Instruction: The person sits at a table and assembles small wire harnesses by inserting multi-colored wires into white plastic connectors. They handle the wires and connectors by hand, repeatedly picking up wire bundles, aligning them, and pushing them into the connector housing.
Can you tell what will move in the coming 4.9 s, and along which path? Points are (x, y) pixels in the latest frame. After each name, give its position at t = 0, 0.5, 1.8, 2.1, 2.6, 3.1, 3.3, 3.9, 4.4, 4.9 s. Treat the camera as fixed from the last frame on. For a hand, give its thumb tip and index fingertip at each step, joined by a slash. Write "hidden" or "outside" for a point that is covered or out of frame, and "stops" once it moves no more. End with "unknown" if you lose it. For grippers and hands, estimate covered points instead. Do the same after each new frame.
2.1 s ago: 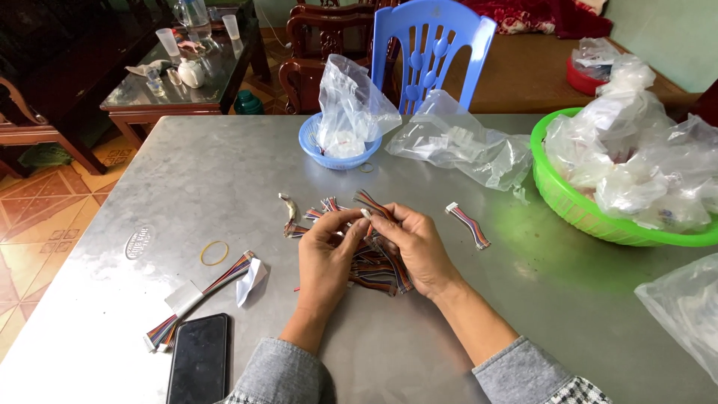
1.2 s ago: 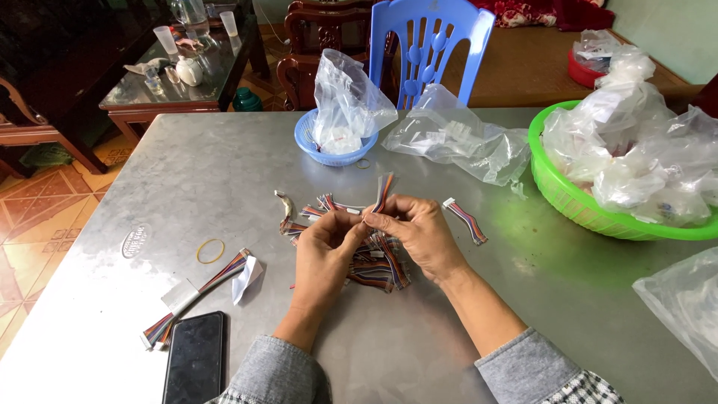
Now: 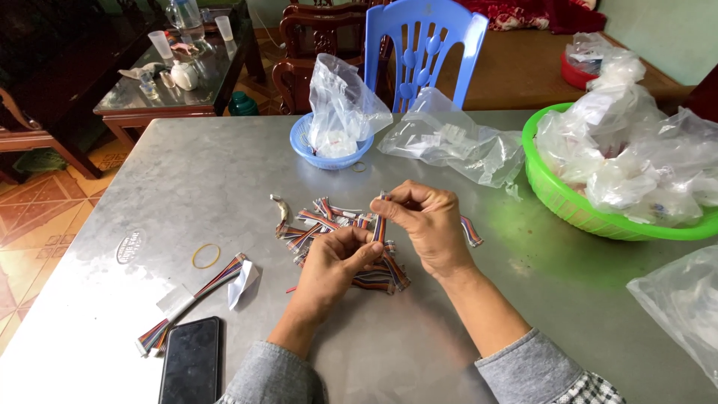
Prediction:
multi-colored wire bundle: (380, 222) (363, 210) (402, 216) (397, 221) (388, 232) (381, 212) (379, 213) (378, 216) (377, 216) (370, 223)
small white plastic connector: hidden hidden hidden hidden (336, 212) (353, 213) (351, 212) (345, 211) (350, 214) (352, 217)
left hand: (388, 246)/(383, 246) (369, 230)/(366, 225) (369, 254)/(370, 249) (351, 225)/(351, 218) (330, 216)/(334, 203) (347, 218)/(347, 206) (344, 217)/(349, 203) (342, 216)/(345, 197) (348, 220)/(349, 198) (354, 225)/(351, 203)
right hand: (372, 201)/(379, 207) (359, 217)/(361, 218) (380, 199)/(377, 203) (378, 206)/(381, 211) (370, 225)/(372, 227) (367, 213)/(369, 210) (366, 216)/(367, 214) (358, 219)/(362, 214) (358, 222)/(362, 215) (355, 226)/(360, 220)

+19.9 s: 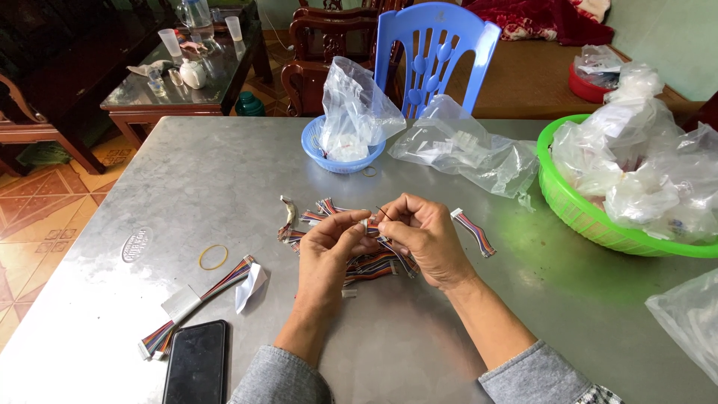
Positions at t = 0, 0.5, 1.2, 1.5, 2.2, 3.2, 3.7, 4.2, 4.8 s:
multi-colored wire bundle: hidden hidden hidden hidden hidden hidden (397, 252) (388, 232) (392, 210)
left hand: (363, 225)/(367, 213) (362, 227)/(367, 210) (364, 225)/(369, 210) (360, 226)/(364, 209) (363, 223)/(368, 211) (363, 225)/(367, 208) (359, 223)/(364, 259) (337, 212)/(365, 231) (348, 223)/(358, 224)
right hand: (376, 228)/(383, 227) (376, 230)/(383, 230) (376, 230)/(381, 230) (375, 224)/(380, 223) (378, 228)/(382, 225) (367, 230)/(372, 232) (430, 212)/(440, 206) (390, 249)/(403, 247) (392, 224)/(399, 223)

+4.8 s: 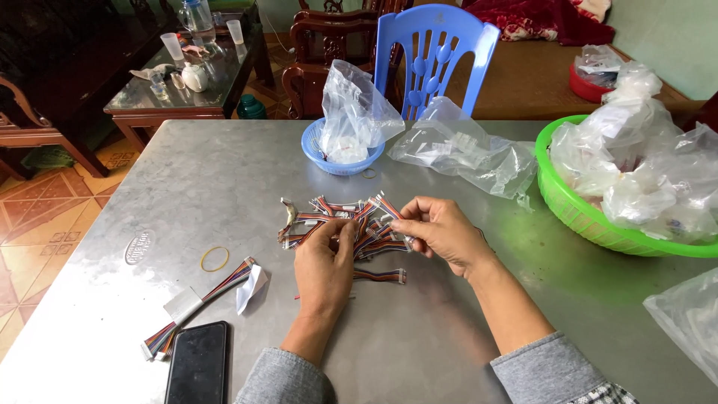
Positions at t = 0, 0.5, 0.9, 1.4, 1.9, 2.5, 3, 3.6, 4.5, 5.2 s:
multi-colored wire bundle: (392, 212) (384, 204) (378, 211) (378, 212) (366, 207) (367, 204) (397, 207) (395, 218) (400, 211) (399, 213)
left hand: (348, 226)/(358, 226) (379, 229)/(378, 224) (382, 238)/(383, 236) (381, 243)/(379, 242) (369, 229)/(369, 225) (367, 225)/(369, 223) (380, 234)/(380, 227) (381, 252)/(383, 238) (384, 255)/(397, 255) (386, 245)/(378, 246)
right hand: (392, 226)/(399, 225) (380, 219)/(380, 220) (370, 230)/(371, 224) (368, 227)/(373, 223) (374, 212)/(373, 206) (364, 223)/(368, 220) (378, 200)/(377, 202) (391, 219)/(393, 227) (391, 210)/(393, 211) (382, 214)/(388, 216)

